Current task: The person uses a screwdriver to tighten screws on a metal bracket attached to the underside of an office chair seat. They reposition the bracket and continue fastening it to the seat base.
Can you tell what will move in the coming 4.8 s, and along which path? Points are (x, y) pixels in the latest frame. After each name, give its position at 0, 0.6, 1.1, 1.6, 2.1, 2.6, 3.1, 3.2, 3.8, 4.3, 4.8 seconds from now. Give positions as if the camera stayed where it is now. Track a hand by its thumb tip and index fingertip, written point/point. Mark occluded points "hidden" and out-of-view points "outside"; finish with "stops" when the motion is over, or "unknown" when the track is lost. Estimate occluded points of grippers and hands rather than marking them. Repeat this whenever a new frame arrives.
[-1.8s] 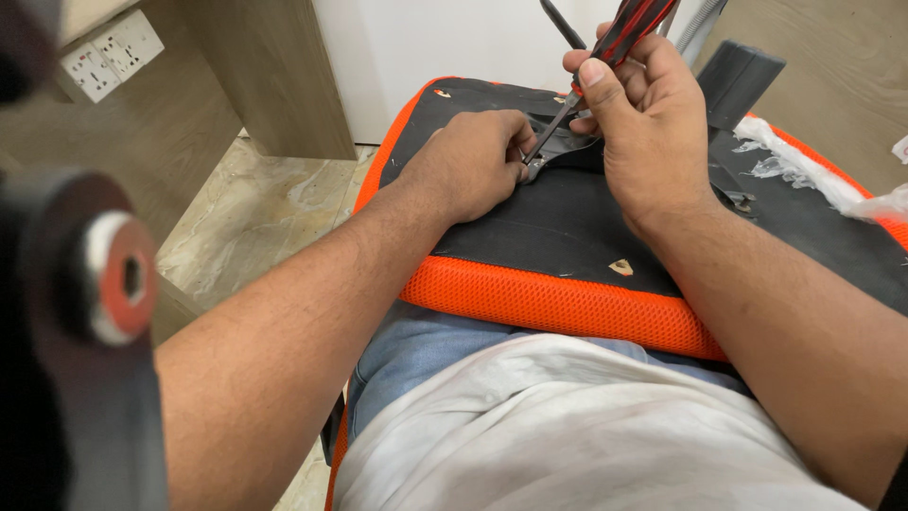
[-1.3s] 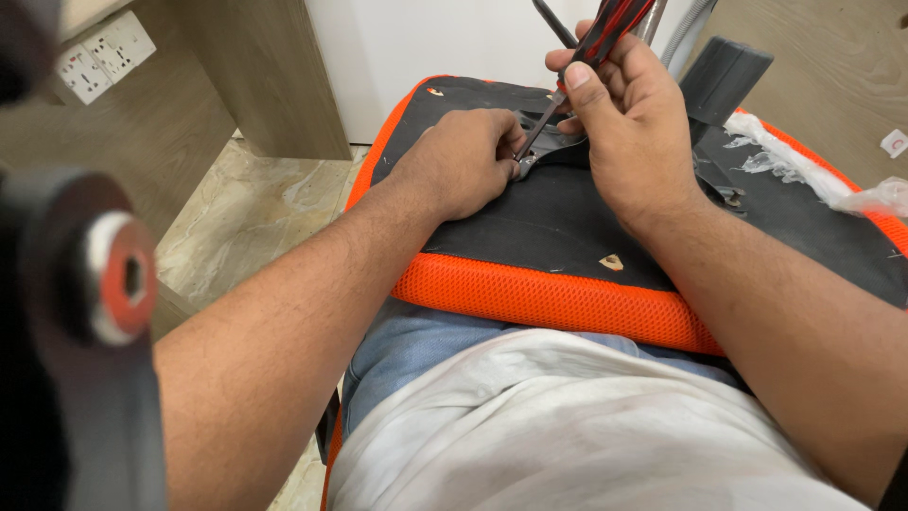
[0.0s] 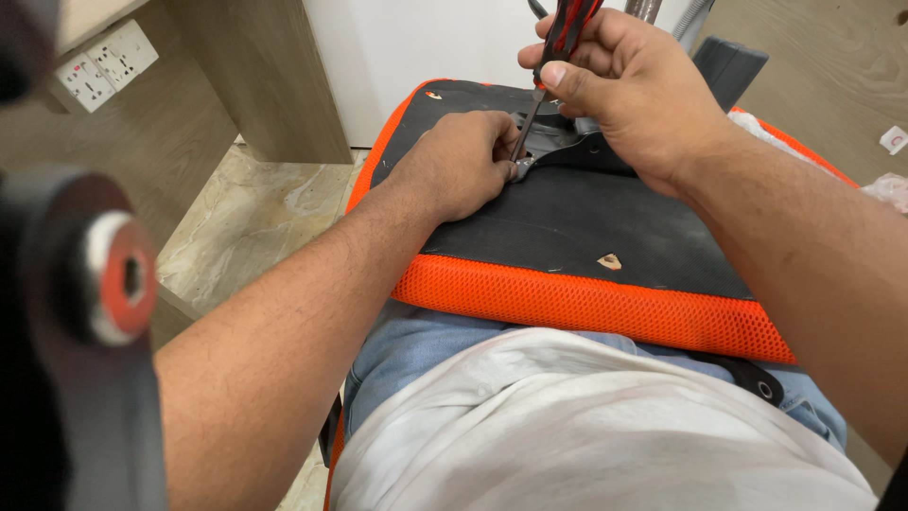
red and black screwdriver: (550, 60) (539, 62) (552, 64) (546, 63) (551, 64) (554, 59) (566, 46) (567, 46) (579, 55) stops
right hand: (548, 73)/(544, 41) (536, 77)/(526, 36) (542, 75)/(543, 39) (539, 76)/(545, 46) (541, 66)/(546, 38) (557, 76)/(549, 43) (555, 65)/(560, 44) (560, 65)/(564, 44) (563, 70)/(564, 44) (558, 72)/(565, 57) (564, 74)/(575, 68)

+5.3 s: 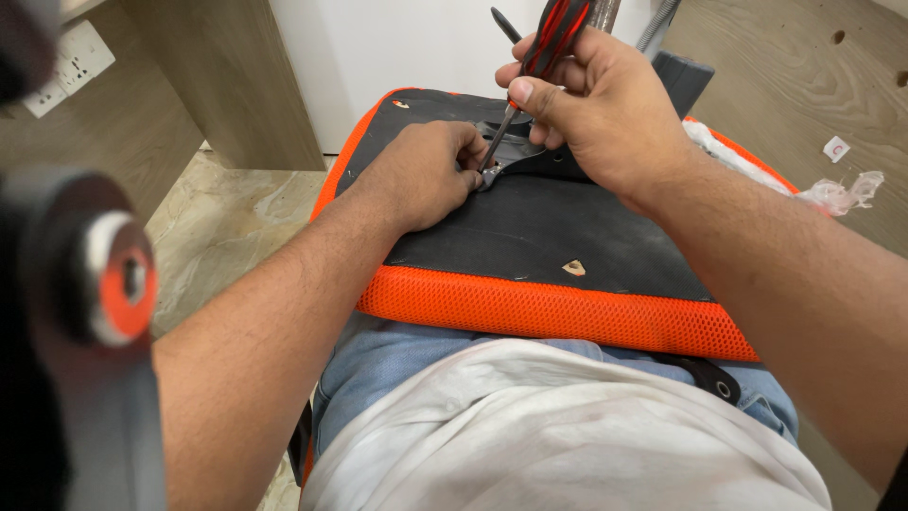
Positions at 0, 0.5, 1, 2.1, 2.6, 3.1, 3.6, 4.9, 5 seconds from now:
red and black screwdriver: (531, 74) (543, 72) (584, 82) (728, 120) (759, 105) (728, 87) stops
orange office chair seat with metal bracket: (589, 214) (589, 214) (589, 214) (564, 203) stops
left hand: (482, 181)/(482, 169) (481, 180)/(485, 163) (481, 183)/(484, 171) (648, 205)/(648, 184) (680, 199)/(661, 190) (680, 212)/(646, 204) (679, 205)/(657, 194) (679, 205)/(650, 205) (679, 206)/(651, 203)
right hand: (520, 86)/(521, 59) (526, 77)/(533, 63) (570, 71)/(585, 73) (759, 90)/(705, 126) (776, 83)/(768, 75) (746, 83)/(719, 61) (763, 80)/(721, 76) (734, 84)/(735, 78) (734, 81)/(734, 78)

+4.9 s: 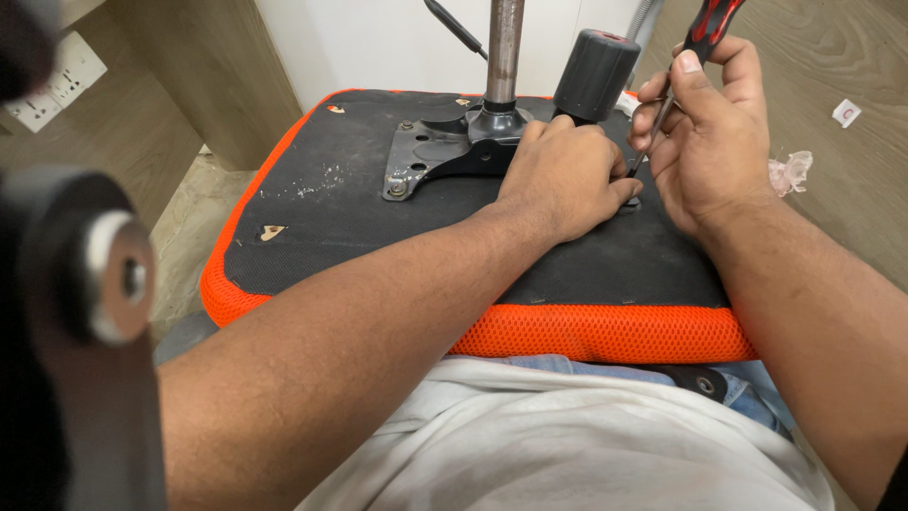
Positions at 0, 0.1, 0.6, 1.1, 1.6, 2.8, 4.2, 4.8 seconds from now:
red and black screwdriver: (687, 61) (686, 61) (664, 69) (665, 71) (674, 61) (674, 65) stops
left hand: (640, 195)/(612, 195) (640, 195)/(613, 192) (636, 185)/(611, 188) (629, 188)/(617, 184) (624, 193)/(615, 184) stops
right hand: (687, 57)/(689, 51) (687, 55)/(687, 51) (698, 49)/(644, 44) (696, 49)/(668, 58) (670, 53)/(672, 61) (670, 60)/(676, 51) (698, 59)/(677, 53) (702, 56)/(671, 49)

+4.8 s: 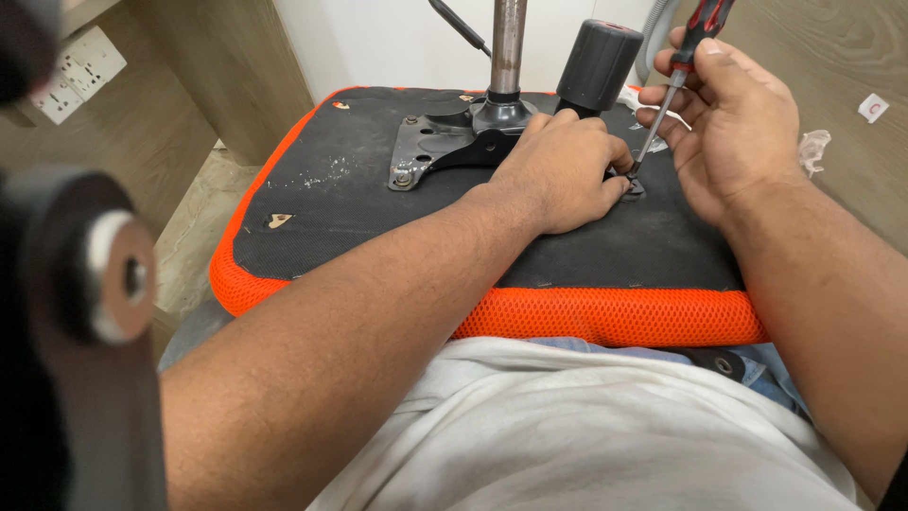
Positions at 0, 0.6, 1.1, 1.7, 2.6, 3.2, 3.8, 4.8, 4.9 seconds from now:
right hand: (710, 46)/(679, 40) (680, 51)/(698, 44) (704, 64)/(681, 47) (698, 58)/(699, 53) (705, 46)/(684, 43) (713, 46)/(695, 44) (692, 46)/(691, 50) (679, 52)/(691, 40) (683, 52)/(693, 43)

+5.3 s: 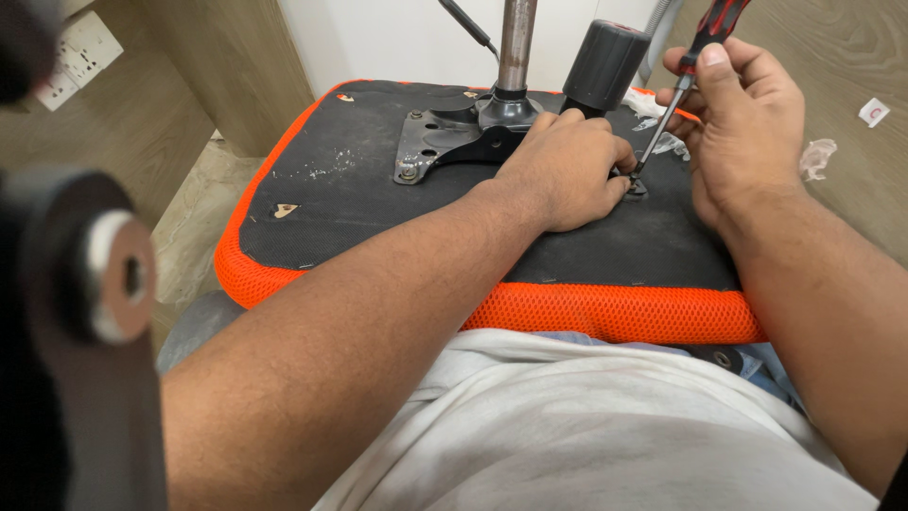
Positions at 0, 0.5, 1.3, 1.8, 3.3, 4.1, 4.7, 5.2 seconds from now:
right hand: (714, 47)/(700, 43) (708, 51)/(700, 45) (694, 51)/(687, 51) (692, 53)/(697, 55) (694, 48)/(687, 52) (719, 51)/(691, 45) (696, 53)/(672, 50) (688, 55)/(672, 52)

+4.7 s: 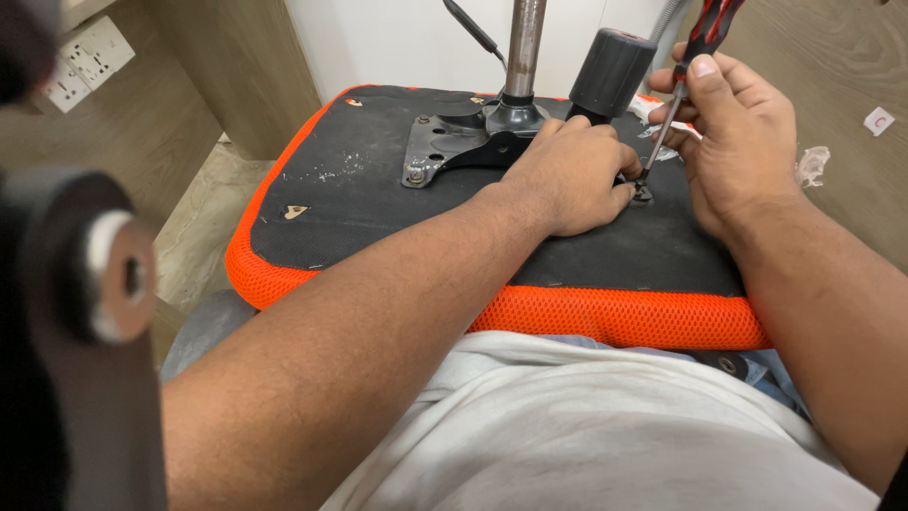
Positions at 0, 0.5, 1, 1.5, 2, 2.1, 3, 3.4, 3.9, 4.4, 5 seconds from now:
red and black screwdriver: (688, 68) (690, 64) (706, 61) (697, 60) (709, 67) (705, 67) (706, 67) (701, 72) (694, 74) (698, 64) (698, 68)
right hand: (701, 61)/(677, 58) (692, 64)/(676, 60) (691, 64)/(707, 60) (707, 63)/(684, 59) (719, 60)/(698, 63) (711, 64)/(691, 63) (718, 67)/(691, 54) (690, 73)/(697, 66) (693, 73)/(698, 69) (692, 68)/(694, 65) (686, 74)/(694, 65)

